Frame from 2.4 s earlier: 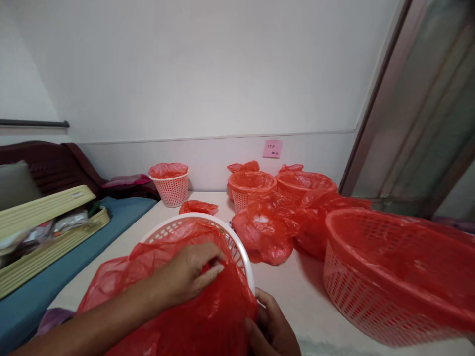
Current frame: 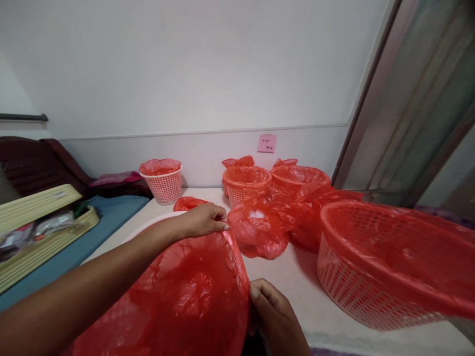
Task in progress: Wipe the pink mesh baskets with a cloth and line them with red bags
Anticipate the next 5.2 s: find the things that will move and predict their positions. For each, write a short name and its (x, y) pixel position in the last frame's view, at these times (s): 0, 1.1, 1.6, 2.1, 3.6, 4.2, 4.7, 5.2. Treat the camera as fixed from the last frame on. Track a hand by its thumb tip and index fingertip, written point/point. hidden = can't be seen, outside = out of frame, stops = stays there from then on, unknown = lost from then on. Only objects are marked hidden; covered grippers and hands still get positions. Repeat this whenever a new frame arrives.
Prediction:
white mesh basket: (174, 287) (174, 288) (175, 291) (174, 294) (172, 298) (171, 299) (165, 300) (169, 297)
left hand: (228, 227)/(222, 228) (230, 231)/(224, 232) (230, 233)/(224, 233) (217, 225)/(218, 223) (194, 216)/(191, 213) (178, 220)/(179, 227) (185, 218)/(181, 220) unknown
right hand: (251, 284)/(248, 305) (255, 278)/(250, 265) (248, 267)/(248, 248) (248, 269)/(239, 247) (248, 270)/(241, 245) (246, 264)/(239, 242) (244, 266)/(237, 242) (243, 266)/(237, 242)

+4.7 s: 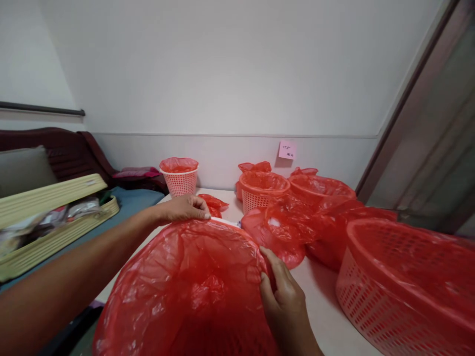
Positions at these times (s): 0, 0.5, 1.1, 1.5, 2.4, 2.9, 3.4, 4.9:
white mesh basket: (191, 295) (193, 292) (222, 278) (225, 276) (224, 277) (232, 265) (227, 261) (219, 256)
red plastic liner bag: (199, 292) (199, 289) (220, 278) (223, 278) (222, 277) (230, 263) (224, 257) (219, 246)
right hand: (267, 273)/(262, 248) (267, 272)/(261, 248) (279, 258)/(278, 242) (277, 255)/(278, 240) (278, 256)/(277, 240) (274, 250)/(276, 238) (270, 248)/(272, 237) (269, 239)/(268, 233)

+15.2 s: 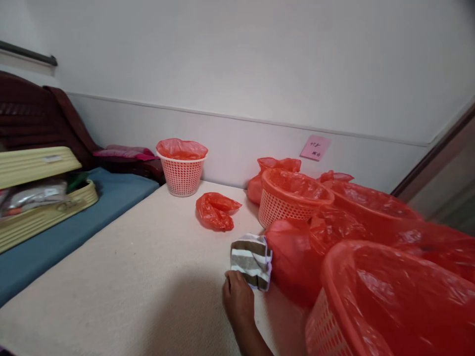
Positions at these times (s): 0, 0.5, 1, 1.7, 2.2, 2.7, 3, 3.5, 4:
small crumpled red bag: (217, 212) (217, 212) (217, 212) (217, 212) (214, 221) stops
left hand: (247, 277)/(249, 274) (242, 268)/(244, 269) unknown
right hand: (231, 280)/(225, 279) (229, 267)/(224, 269) (228, 264)/(222, 265) stops

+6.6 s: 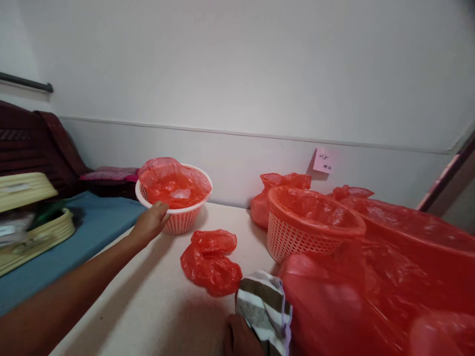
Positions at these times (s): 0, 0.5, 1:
white mesh basket: (175, 206) (188, 244) (114, 334)
red liner bag with white scrap: (174, 185) (191, 222) (122, 287)
small crumpled red bag: (212, 261) (223, 288) (232, 296)
left hand: (170, 214)/(168, 218) (164, 268)/(164, 270) outside

